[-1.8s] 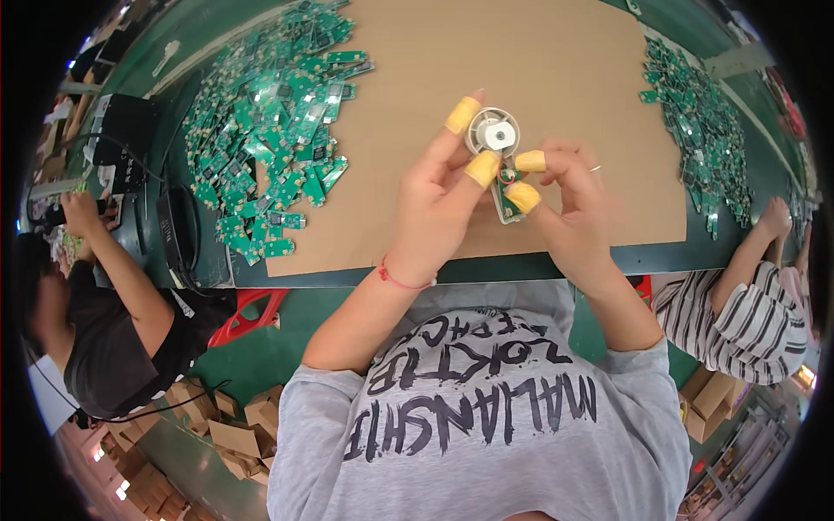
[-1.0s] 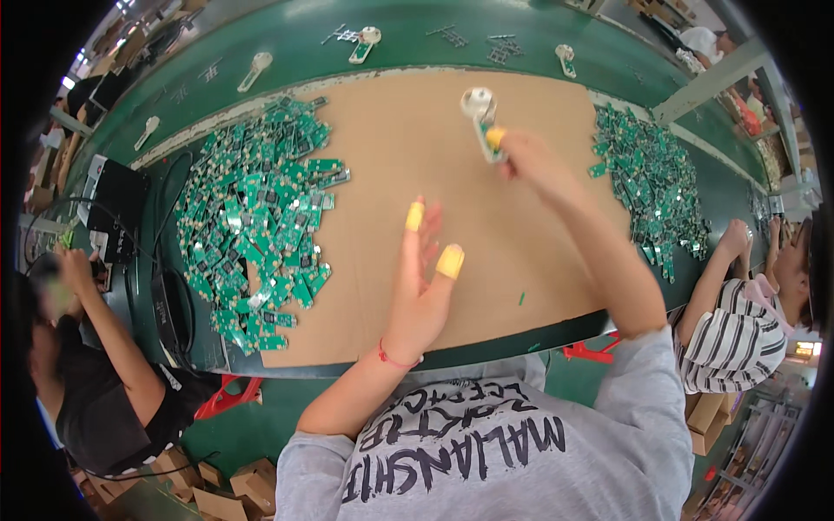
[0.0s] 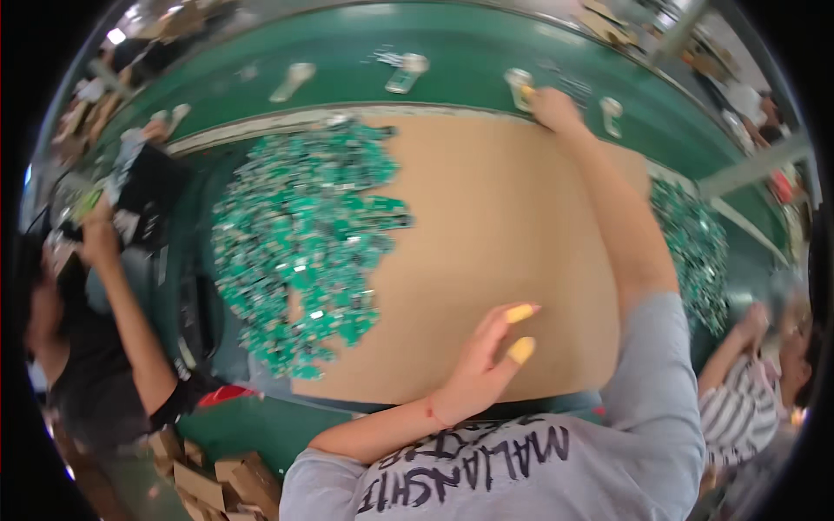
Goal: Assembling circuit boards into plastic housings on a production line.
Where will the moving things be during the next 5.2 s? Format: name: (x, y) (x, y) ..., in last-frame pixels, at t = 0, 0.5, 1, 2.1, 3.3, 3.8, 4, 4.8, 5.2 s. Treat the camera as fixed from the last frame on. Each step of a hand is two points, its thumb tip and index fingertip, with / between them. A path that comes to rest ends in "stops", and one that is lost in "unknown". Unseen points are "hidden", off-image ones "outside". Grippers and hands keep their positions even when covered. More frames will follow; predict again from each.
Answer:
white plastic fan housing with green circuit board: (521, 89) (420, 74) stops
left hand: (530, 347)/(535, 311) (532, 330)/(542, 305) outside unknown
right hand: (534, 97)/(538, 105) (523, 221)/(519, 207) (536, 237)/(533, 232) (540, 235)/(537, 231) (516, 245)/(513, 237) (532, 238)/(527, 231) (534, 239)/(529, 234) (510, 243)/(507, 233) (508, 243)/(505, 235)

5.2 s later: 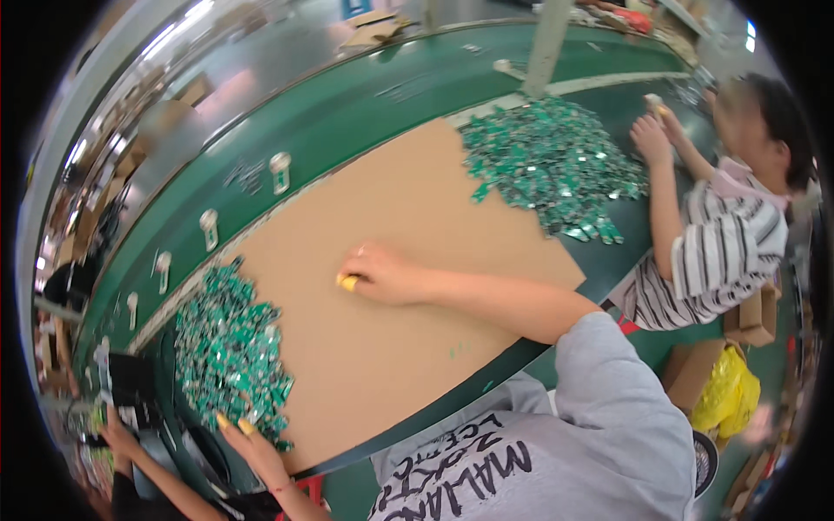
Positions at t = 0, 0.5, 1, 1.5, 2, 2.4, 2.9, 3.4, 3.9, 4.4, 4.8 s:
left hand: (242, 417)/(220, 412) (237, 391)/(208, 382) (387, 357)/(361, 309) (386, 362)/(384, 333) (409, 377)/(422, 363) (410, 372)/(424, 359) (412, 376)/(428, 365) (416, 376)/(432, 365) (413, 380)/(432, 365) (418, 379)/(436, 369) (421, 379)/(437, 370)
right hand: (357, 282)/(352, 278) (351, 283)/(349, 281) (349, 286)/(345, 283) (350, 296)/(349, 293) stops

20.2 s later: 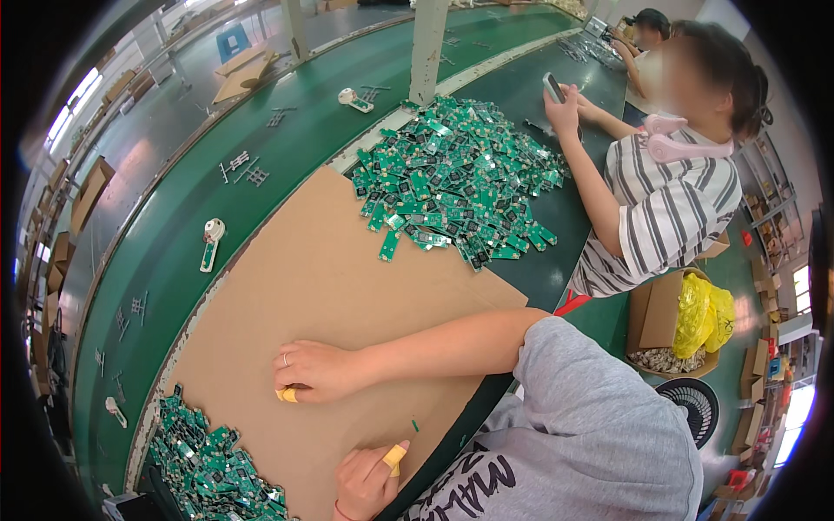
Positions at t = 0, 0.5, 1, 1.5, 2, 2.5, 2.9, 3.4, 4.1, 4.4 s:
left hand: (393, 459)/(406, 449) (393, 460)/(406, 451) (390, 460)/(404, 448) (390, 460)/(404, 448) (390, 459)/(404, 448) (392, 460)/(406, 449) (390, 464)/(399, 450) (422, 443)/(418, 435) stops
right hand: (293, 396)/(291, 393) (293, 396)/(291, 394) (295, 394)/(293, 391) (294, 395)/(293, 392) (293, 394)/(292, 392) (295, 395)/(293, 393) (292, 399)/(286, 397) (316, 369)/(303, 373) stops

